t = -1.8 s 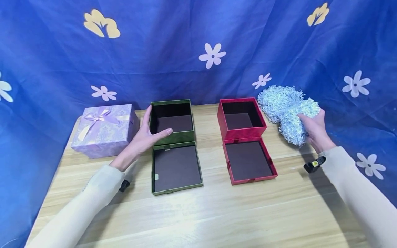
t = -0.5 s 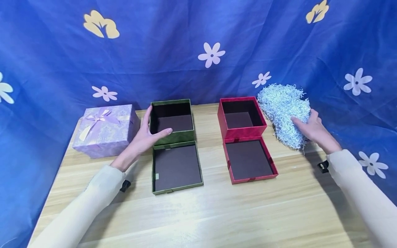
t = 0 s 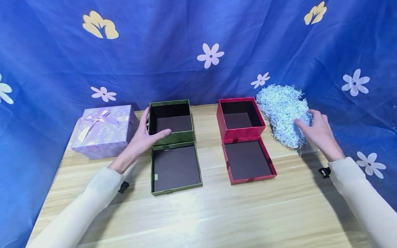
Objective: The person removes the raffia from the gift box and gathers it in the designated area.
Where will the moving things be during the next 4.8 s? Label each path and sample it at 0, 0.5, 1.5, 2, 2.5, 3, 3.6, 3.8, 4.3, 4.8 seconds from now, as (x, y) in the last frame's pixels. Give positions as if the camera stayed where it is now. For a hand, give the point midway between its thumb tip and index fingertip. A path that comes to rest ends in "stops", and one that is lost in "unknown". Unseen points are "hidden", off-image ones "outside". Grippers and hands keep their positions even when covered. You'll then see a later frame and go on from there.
left hand: (146, 117) (142, 118) (120, 114) (98, 113) (81, 114) (57, 117) (42, 119) (48, 119) unknown
right hand: (295, 113) (297, 114) (257, 109) (230, 110) (205, 109) (176, 108) (135, 107) (120, 110) (113, 108) (115, 115)

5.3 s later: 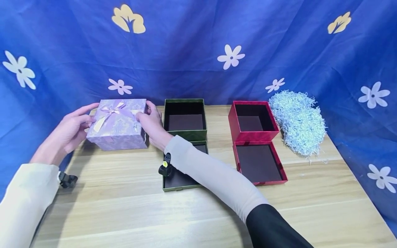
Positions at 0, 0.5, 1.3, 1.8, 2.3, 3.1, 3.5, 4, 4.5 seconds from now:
purple box lid with bow: (118, 119) (112, 114) (114, 115) (105, 114) (84, 132) (87, 171) (97, 177) (110, 174) (111, 173)
left hand: (85, 112) (79, 106) (71, 111) (56, 111) (26, 126) (38, 162) (48, 171) (67, 169) (69, 167)
right hand: (130, 109) (127, 104) (129, 105) (122, 108) (114, 124) (108, 167) (110, 168) (119, 171) (126, 162)

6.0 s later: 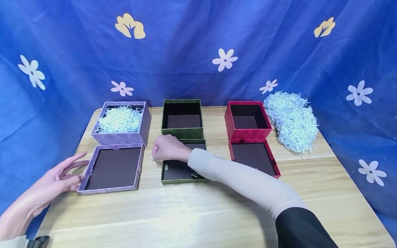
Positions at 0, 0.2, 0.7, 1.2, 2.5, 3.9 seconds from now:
small wisp of raffia strands: (154, 159) (148, 151) hidden hidden hidden hidden
left hand: (73, 164) (72, 162) (73, 142) (82, 125) (96, 117) (97, 116)
right hand: (147, 157) (140, 154) (121, 125) (116, 116) (103, 116) (109, 116)

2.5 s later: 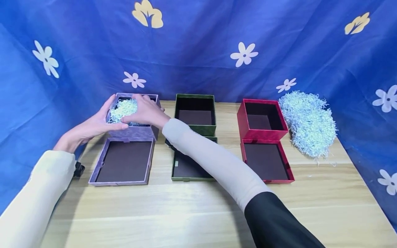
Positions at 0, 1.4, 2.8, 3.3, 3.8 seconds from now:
light blue raffia bunch: (125, 112) (126, 111) (143, 84) (179, 78) (233, 72)
right hand: (114, 108) (120, 108) (145, 75) (182, 69) (237, 64)

